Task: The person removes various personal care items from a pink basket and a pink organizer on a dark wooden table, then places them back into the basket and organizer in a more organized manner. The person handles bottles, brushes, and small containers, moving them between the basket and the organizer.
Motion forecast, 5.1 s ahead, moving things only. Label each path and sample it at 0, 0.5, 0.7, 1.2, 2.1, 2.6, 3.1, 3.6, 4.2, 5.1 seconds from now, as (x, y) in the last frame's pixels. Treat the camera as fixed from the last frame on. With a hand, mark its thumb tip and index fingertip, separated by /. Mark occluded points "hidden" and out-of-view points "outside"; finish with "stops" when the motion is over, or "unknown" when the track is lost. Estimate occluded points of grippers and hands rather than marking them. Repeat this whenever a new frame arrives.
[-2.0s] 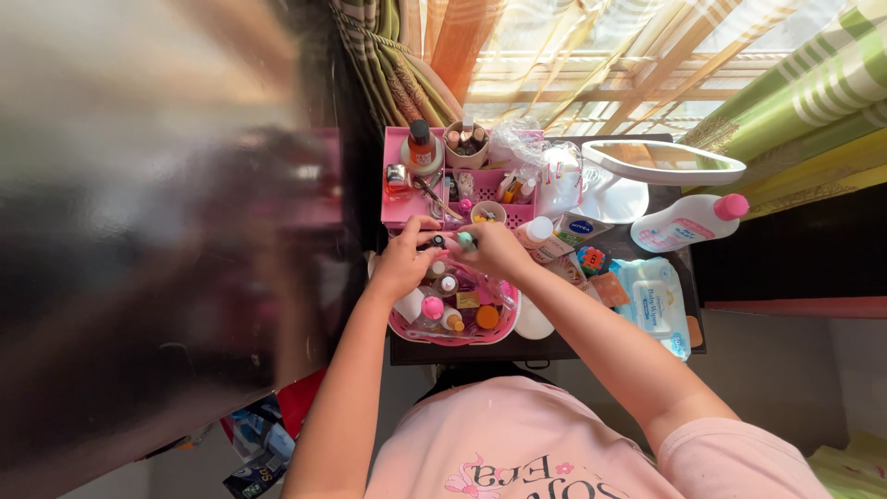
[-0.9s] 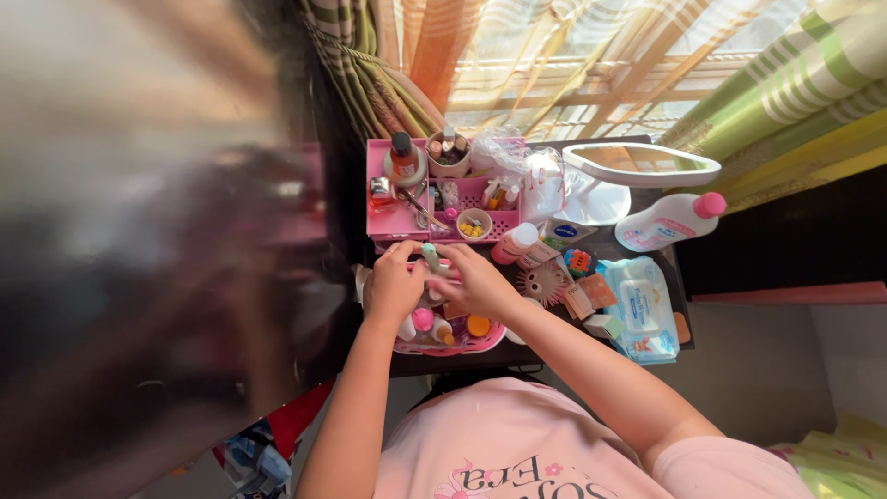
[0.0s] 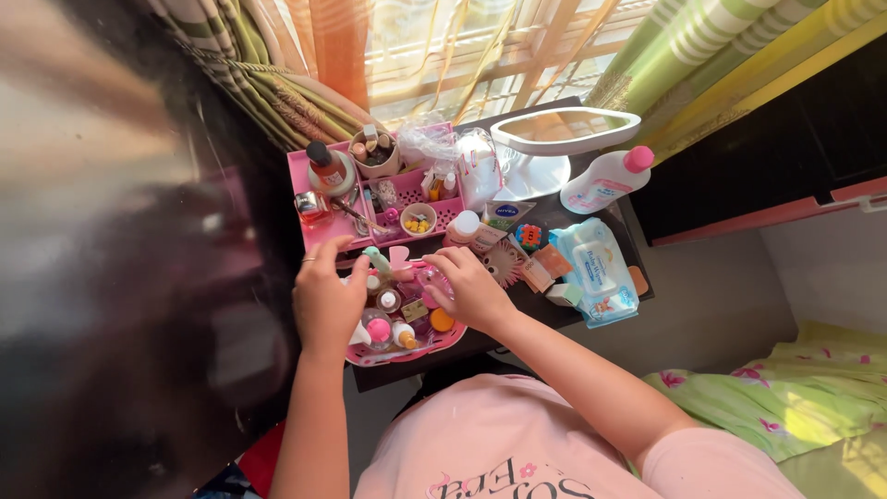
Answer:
white wet wipe: (359, 333) (388, 304) (413, 295) (385, 301) (318, 313) (325, 310) (313, 305) (346, 325) (353, 344) (369, 258)
pink hairbrush: (434, 284) hidden hidden hidden (412, 287) stops
pink bottle with white cap: (460, 230) (460, 230) (460, 230) (460, 230) (460, 230) (460, 230) (456, 235) (456, 251) (454, 249) (455, 243)
left hand: (365, 261)/(352, 241) (399, 270)/(383, 234) (413, 307)/(404, 277) (416, 304)/(401, 283) (311, 298)/(314, 293) (318, 292)/(322, 290) (316, 283)/(307, 277) (344, 294)/(339, 278) (341, 291)/(334, 298) (342, 253)/(354, 223)
right hand: (428, 289)/(423, 258) (401, 298)/(398, 291) (446, 250)/(437, 254) (408, 298)/(398, 299) (424, 277)/(419, 274) (434, 290)/(415, 284) (460, 241)/(456, 207) (471, 256)/(463, 237) (463, 259)/(454, 230) (366, 294)/(360, 272)

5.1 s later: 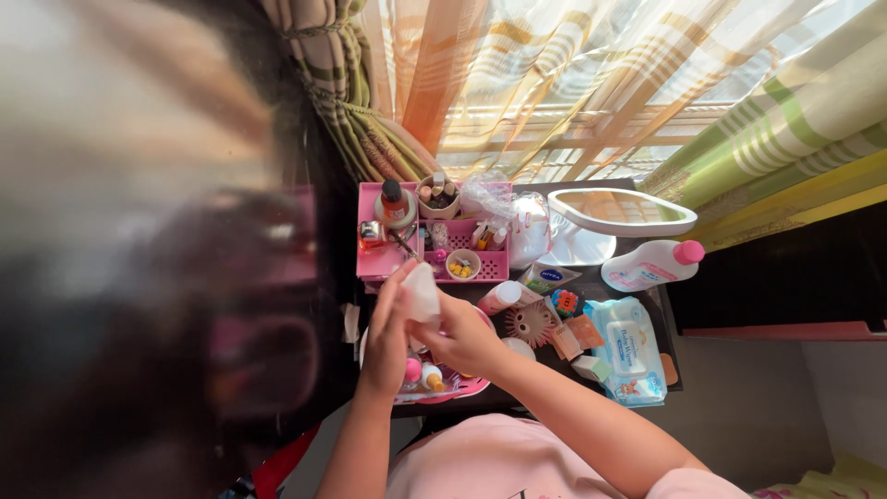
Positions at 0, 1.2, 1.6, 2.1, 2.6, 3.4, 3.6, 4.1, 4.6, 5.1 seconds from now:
white wet wipe: (420, 295) (407, 335) (411, 378) (411, 377) (422, 375) (419, 383) (412, 367) (387, 367) (433, 357) (437, 343)
clear plastic bag: (485, 198) (487, 216) (447, 286) (460, 295) (468, 292) (491, 309) (462, 289) (445, 292) (504, 271) (656, 292)
white face masks: hidden (474, 229) (443, 300) (460, 308) (457, 300) (477, 303) (501, 286) (622, 253) (535, 319) (701, 334)
left hand: (402, 287)/(413, 260) (376, 266)/(425, 272) (429, 319)/(446, 299) (438, 310)/(416, 318) (433, 291)/(416, 308) (461, 328)/(447, 295) (431, 296)/(433, 288) (403, 306)/(399, 289) (454, 292)/(453, 278) (465, 293)/(460, 273)
right hand: (409, 328)/(407, 305) (533, 171)/(535, 147) (460, 249)/(460, 236) (508, 257)/(511, 257) (570, 257)/(537, 282) (503, 361)/(481, 321) (512, 306)/(514, 286) (618, 255)/(629, 228) (533, 311)/(526, 262) (710, 336)/(717, 333)

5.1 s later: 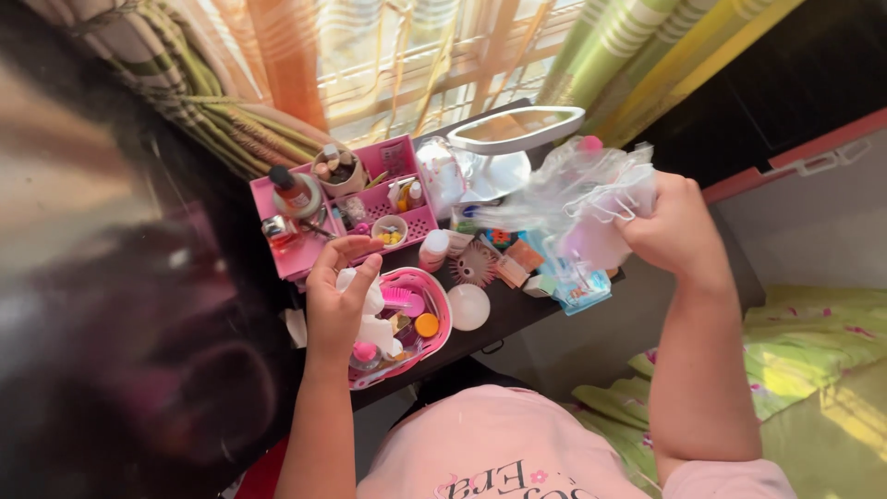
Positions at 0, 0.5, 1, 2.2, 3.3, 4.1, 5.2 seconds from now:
white wet wipe: (369, 315) (392, 337) (383, 339) (373, 336) (380, 342) (380, 329) (400, 354)
clear plastic bag: (561, 194) (632, 251) (612, 230) (603, 228) stops
white face masks: (610, 219) (608, 254) (538, 242) (385, 242) (402, 277) (424, 265) (420, 265)
left hand: (379, 255)/(370, 237) (402, 280)/(402, 266) (388, 280)/(392, 270) (339, 271)/(354, 284) (369, 246)/(393, 261) (359, 259)/(370, 244) (414, 276)/(413, 283)
right hand: (618, 218)/(622, 213) (613, 237)/(605, 233) (554, 242)/(528, 226) (420, 241)/(422, 232) (429, 269)/(440, 263) (448, 261)/(457, 254) (449, 265)/(444, 284)

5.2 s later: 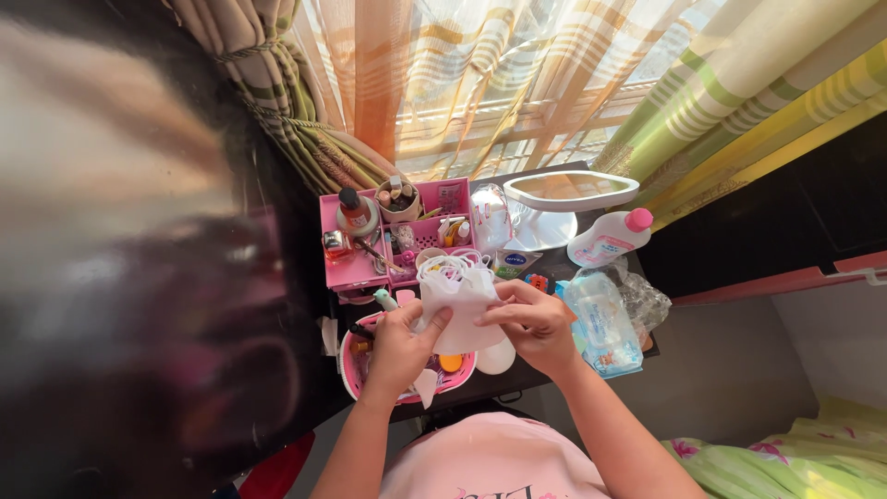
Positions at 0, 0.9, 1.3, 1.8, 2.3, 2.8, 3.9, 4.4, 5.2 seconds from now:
white wet wipe: (424, 383) (426, 382) (428, 381) (430, 379) (420, 379) (411, 379) (332, 353) (344, 350) (356, 356)
white face masks: (459, 302) (471, 301) (468, 319) (465, 313) (453, 309) (454, 307) (447, 182) (446, 188) (443, 198)
left hand: (451, 311)/(448, 317) (466, 326)/(469, 308) (461, 322)/(449, 312) (439, 309)/(445, 292) (453, 332)/(446, 291) (452, 323)/(446, 306) (330, 310)/(329, 306) (342, 307)/(343, 304) (352, 311)/(356, 308)
right hand: (487, 308)/(480, 325) (482, 322)/(474, 300) (482, 320)/(482, 308) (477, 333)/(469, 296) (471, 322)/(462, 284) (466, 315)/(467, 296) (467, 168)/(458, 172) (455, 195)/(455, 200) (470, 201)/(468, 198)

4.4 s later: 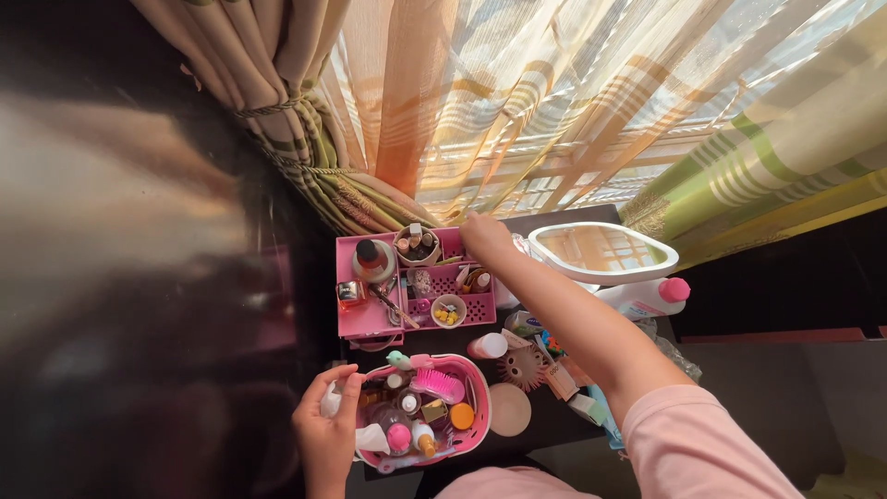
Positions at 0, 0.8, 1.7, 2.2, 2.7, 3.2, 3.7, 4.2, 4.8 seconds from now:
white wet wipe: (355, 426) (367, 436) (367, 448) (363, 457) (335, 407) (342, 412) (339, 436) (340, 437) (344, 430)
white face masks: (468, 238) (465, 246) (460, 254) stops
left hand: (356, 377)/(357, 372) (366, 385)/(370, 380) (366, 393)/(370, 388) (359, 403)/(364, 399) (351, 397)/(305, 379) (347, 397)/(318, 384) (339, 420)/(317, 406) (338, 422)/(318, 408) (339, 413)/(321, 401)
right hand: (478, 241)/(477, 245) (494, 250)/(491, 245) (475, 279)/(459, 271) (464, 278)/(475, 282) (458, 282)/(442, 279) (434, 291)/(419, 287) (420, 276)/(416, 277) (409, 298)/(410, 286) (460, 246)/(460, 233)

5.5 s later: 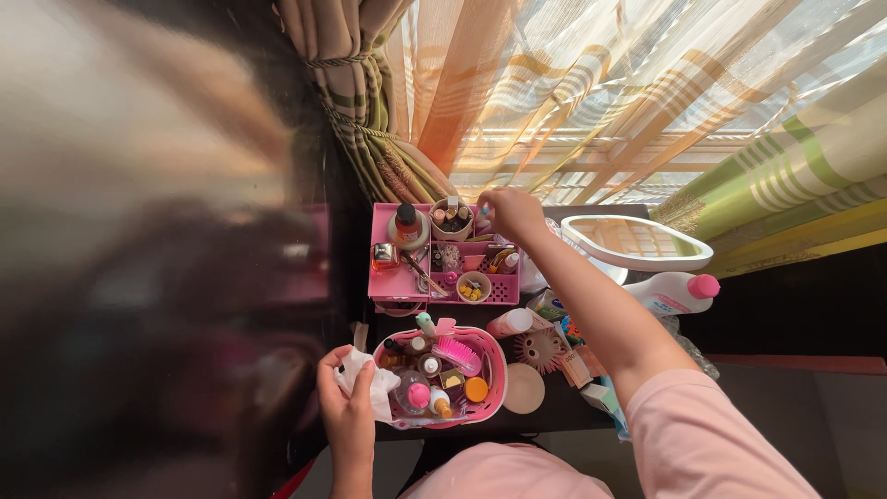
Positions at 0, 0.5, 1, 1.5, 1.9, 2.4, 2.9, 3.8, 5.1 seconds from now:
white wet wipe: (367, 380) (375, 381) (379, 384) (379, 388) (381, 389) (378, 389) (381, 391) (376, 407) (378, 411)
left hand: (366, 364)/(351, 351) (373, 363)/(361, 351) (379, 366)/(370, 354) (382, 371)/(371, 359) (382, 372)/(372, 359) (380, 372)/(370, 361) (382, 372)/(372, 361) (374, 388)/(366, 376) (377, 390)/(371, 381)
right hand: (494, 211)/(479, 212) (503, 251)/(501, 245) (509, 255)/(517, 253) (511, 252)/(513, 256) (491, 263)/(503, 269) (499, 302)/(489, 297) (481, 278)/(482, 284) (451, 295)/(440, 286) (446, 286)/(440, 293)

